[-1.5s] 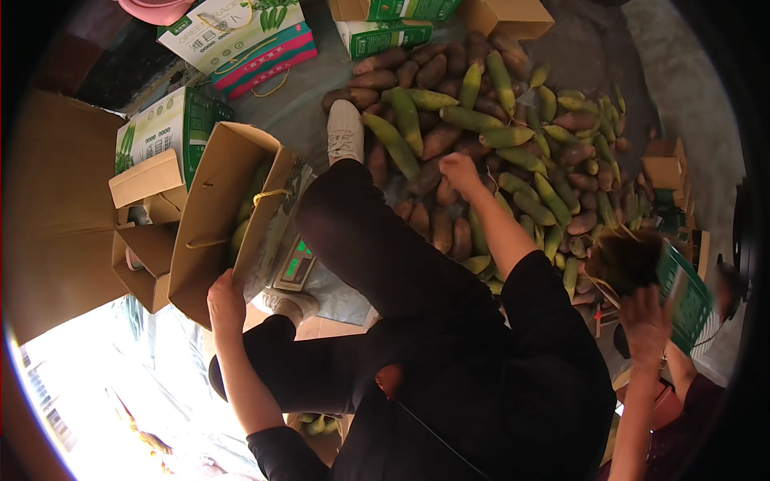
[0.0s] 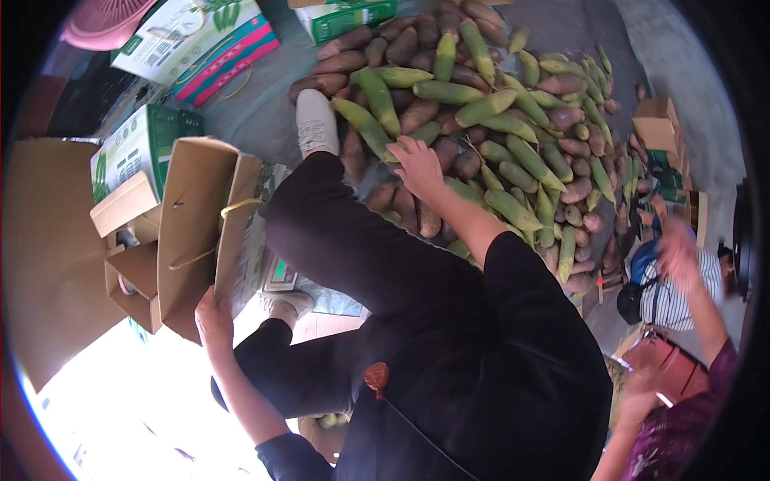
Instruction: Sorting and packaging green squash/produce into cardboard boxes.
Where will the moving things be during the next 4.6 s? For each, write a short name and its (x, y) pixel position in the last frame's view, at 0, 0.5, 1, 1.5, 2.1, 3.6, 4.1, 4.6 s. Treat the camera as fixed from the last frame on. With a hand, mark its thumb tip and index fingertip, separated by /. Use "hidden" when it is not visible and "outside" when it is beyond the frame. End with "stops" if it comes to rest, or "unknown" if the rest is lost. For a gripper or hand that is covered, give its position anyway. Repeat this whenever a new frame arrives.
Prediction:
plump green radish: hidden hidden (419, 83) (208, 226) (223, 239) hidden hidden hidden
long green radish: (365, 127) (365, 127) (365, 127) (365, 127) (365, 127) (257, 63) (195, 223) (215, 222)
left hand: (223, 298)/(220, 288) (235, 297)/(231, 287) (234, 297)/(235, 288) (225, 296)/(228, 300) (231, 295)/(225, 304) (235, 294)/(226, 299) (233, 291)/(225, 296) (229, 292)/(217, 298)
right hand: (401, 169)/(395, 150) (415, 146)/(413, 142) (433, 60)/(424, 64) (165, 127)/(169, 122) (381, 105)/(386, 95) (224, 99)/(217, 42) (162, 231)/(130, 217) (404, 128)/(403, 116)

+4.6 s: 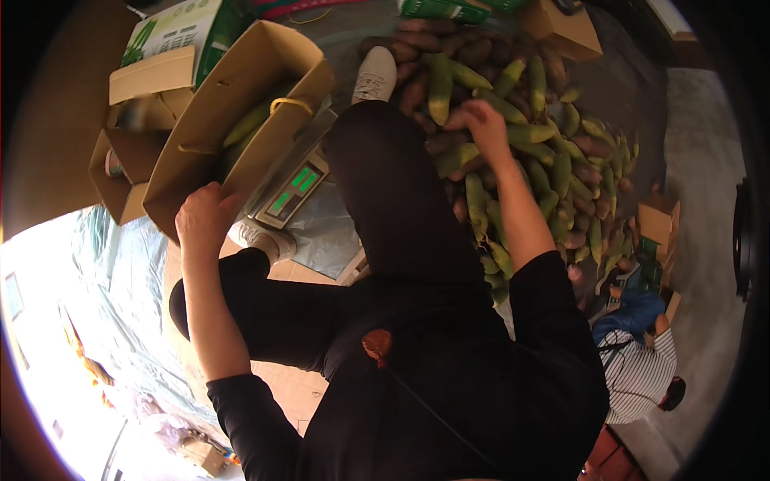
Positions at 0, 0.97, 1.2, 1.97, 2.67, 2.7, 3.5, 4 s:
green radish with long root: hidden (499, 220) (503, 221) (498, 180) (178, 147) (181, 150) (223, 143) (223, 143)
left hand: (235, 194)/(218, 197) (233, 192)/(214, 196) (239, 190)/(220, 192) (237, 197)/(220, 201) (234, 199)/(223, 199) (235, 199)/(224, 197) (239, 188)/(221, 175) (231, 180)/(212, 166)
right hand: (466, 115)/(468, 105) (502, 204)/(507, 200) (501, 223)/(512, 210) (494, 196)/(510, 173) (189, 142)/(158, 124) (191, 152)/(159, 134) (307, 14)/(338, 22) (327, 23)/(334, 5)

